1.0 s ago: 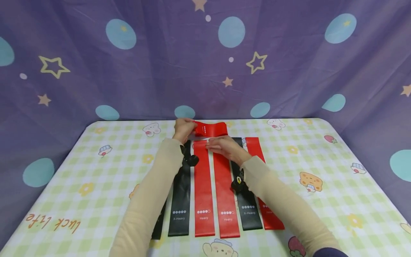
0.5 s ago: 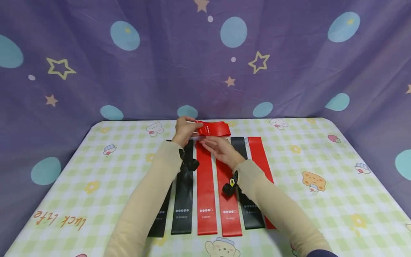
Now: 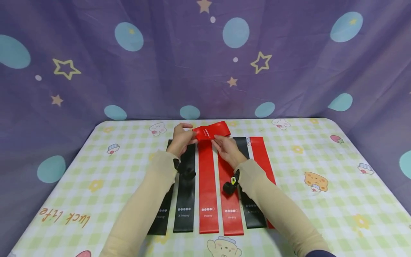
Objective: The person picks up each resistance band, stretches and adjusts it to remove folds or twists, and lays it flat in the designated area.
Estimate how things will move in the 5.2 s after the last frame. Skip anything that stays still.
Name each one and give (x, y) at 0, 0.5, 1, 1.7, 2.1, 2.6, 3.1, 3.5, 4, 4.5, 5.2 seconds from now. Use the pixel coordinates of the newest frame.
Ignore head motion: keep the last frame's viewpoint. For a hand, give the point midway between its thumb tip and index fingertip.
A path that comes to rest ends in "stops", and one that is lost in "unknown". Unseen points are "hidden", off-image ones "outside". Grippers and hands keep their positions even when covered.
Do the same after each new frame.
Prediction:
red resistance band: (213, 131) (211, 133) (214, 134) (217, 142) (219, 145) (229, 149) (241, 157) (250, 162) (263, 168) (278, 171) (286, 177)
left hand: (190, 130) (190, 140) (197, 147) (197, 162) (202, 167) (213, 176) (232, 191) (246, 199) (265, 207) (283, 211) (294, 216)
right hand: (213, 134) (211, 130) (211, 129) (220, 128) (223, 123) (230, 117) (240, 117) (244, 121) (253, 124) (267, 128) (273, 135)

